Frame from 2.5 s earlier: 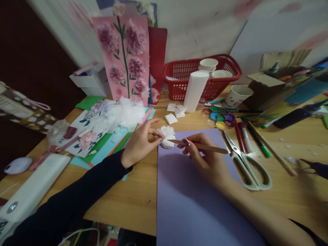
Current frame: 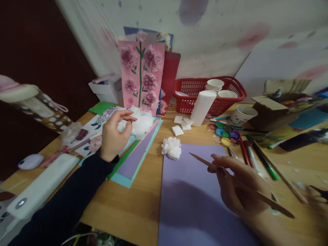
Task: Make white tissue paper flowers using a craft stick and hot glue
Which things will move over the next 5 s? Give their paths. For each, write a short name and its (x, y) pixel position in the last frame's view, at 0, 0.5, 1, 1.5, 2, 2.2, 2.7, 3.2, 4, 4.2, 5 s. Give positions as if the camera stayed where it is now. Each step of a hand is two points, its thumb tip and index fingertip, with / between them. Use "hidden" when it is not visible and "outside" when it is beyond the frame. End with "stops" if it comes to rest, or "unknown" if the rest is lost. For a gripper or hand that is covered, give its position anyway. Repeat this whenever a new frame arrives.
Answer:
pointed wooden craft stick: (238, 183) (237, 186) (236, 188) (228, 167) (220, 166) (220, 166) (227, 169) (213, 172) (223, 170) (214, 169) (218, 170)
small white tissue piece: hidden hidden (132, 136) (177, 163) (176, 165) (173, 162) (176, 163) (174, 166) (176, 163) (177, 164) (176, 169)
left hand: (129, 123)/(131, 114) (124, 138)/(121, 139) (133, 140)/(129, 140) (178, 164)/(179, 156) (175, 164)/(177, 159) (172, 162)/(178, 154) (177, 163)/(176, 158) (179, 166)/(176, 163) (180, 164)/(181, 165) (180, 163)/(178, 166) (180, 168)/(178, 173)

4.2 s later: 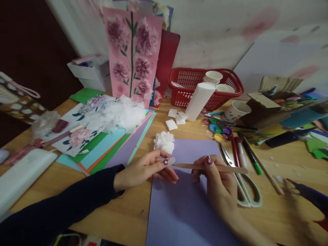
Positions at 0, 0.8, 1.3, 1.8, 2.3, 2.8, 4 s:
pointed wooden craft stick: (209, 167) (212, 169) (208, 171) (207, 173) (219, 165) (213, 161) (190, 152)
small white tissue piece: (170, 161) (169, 167) (168, 170) (167, 170) (161, 162) (169, 147) (166, 145)
left hand: (174, 161)/(171, 163) (173, 166)/(171, 171) (173, 169)/(175, 170) (170, 170)/(176, 169) (165, 159)/(162, 160) (166, 147)/(169, 146) (167, 140)/(170, 143)
right hand: (208, 158)/(199, 168) (209, 159)/(199, 167) (203, 160)/(195, 172) (201, 163)/(193, 174) (214, 156)/(203, 163) (208, 153)/(197, 160) (186, 149)/(179, 150)

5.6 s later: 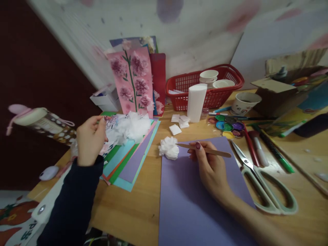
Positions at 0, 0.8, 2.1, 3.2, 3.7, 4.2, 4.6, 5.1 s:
pointed wooden craft stick: (203, 150) (207, 153) (200, 160) (197, 152) (194, 152) (189, 153) stops
small white tissue piece: hidden (140, 141) (167, 167) (171, 154) (169, 151) stops
left hand: (109, 123)/(112, 120) (139, 141)/(133, 140) (167, 170)/(170, 151) (168, 153)/(165, 132) (164, 147)/(164, 127) (162, 147)/(164, 125) (161, 148)/(162, 125) (161, 147)/(164, 127)
right hand: (196, 143)/(189, 148) (200, 147)/(194, 151) (197, 153)/(192, 161) (191, 147)/(185, 151) (189, 149)/(183, 151) (183, 151)/(177, 153) stops

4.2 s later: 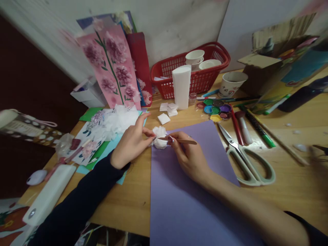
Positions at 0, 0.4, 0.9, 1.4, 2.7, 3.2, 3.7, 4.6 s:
pointed wooden craft stick: (177, 140) (176, 140) (176, 140) (185, 137) (175, 140) (185, 138) (190, 134) (173, 146)
left hand: (151, 138)/(151, 115) (150, 138)/(150, 115) (151, 137)/(152, 117) (143, 130)/(147, 123) (152, 136)/(155, 138) (150, 137)/(153, 137) (151, 152)/(144, 146) (160, 163)/(152, 161)
right hand: (170, 139)/(166, 142) (170, 139)/(166, 141) (170, 138)/(166, 142) (178, 132)/(173, 137) (169, 138)/(164, 140) (180, 133)/(173, 137) (187, 127)/(179, 133) (166, 144)/(162, 146)

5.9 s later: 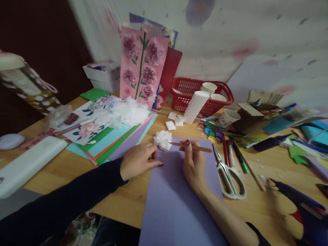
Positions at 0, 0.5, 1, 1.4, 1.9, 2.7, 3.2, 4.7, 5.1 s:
pointed wooden craft stick: (190, 146) (186, 147) (184, 147) (180, 150) (185, 147) (222, 145) (221, 145) (219, 146) (215, 147)
large purple paper sheet: (182, 193) (182, 193) (182, 193) (182, 193) (182, 193) (173, 192) (161, 190) (159, 193) (159, 193)
white tissue paper flower: (163, 140) (163, 140) (163, 140) (163, 140) (163, 140) (162, 140) (178, 141) stops
left hand: (161, 162)/(154, 159) (159, 140)/(163, 139) (159, 141)/(160, 140) (163, 157)/(157, 132) (163, 157)/(157, 133) (160, 156)/(158, 125) (166, 152)/(175, 120) (160, 146)/(150, 148) unknown
right hand: (188, 142)/(180, 145) (182, 143)/(175, 146) (179, 144)/(173, 146) (174, 145)/(169, 147) (179, 143)/(173, 146) (223, 138)/(209, 145) (221, 138)/(206, 144) (221, 140)/(211, 143) (216, 140)/(207, 143)

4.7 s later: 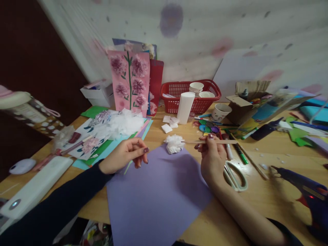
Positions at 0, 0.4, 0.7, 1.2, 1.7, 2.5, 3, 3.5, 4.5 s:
pointed wooden craft stick: (209, 141) (206, 143) (205, 143) (204, 144) (203, 144) (195, 146) (188, 148) (195, 145) (201, 142)
small white tissue piece: hidden hidden hidden hidden (110, 130) (151, 147) (165, 151) (167, 152) (165, 149)
right hand: (209, 135)/(202, 140) (205, 136)/(198, 141) (203, 136)/(196, 141) (201, 138)/(194, 143) (200, 138)/(193, 144) (194, 141)/(187, 145) (191, 142)/(184, 147) (195, 139)/(189, 146) (200, 137)/(193, 144)

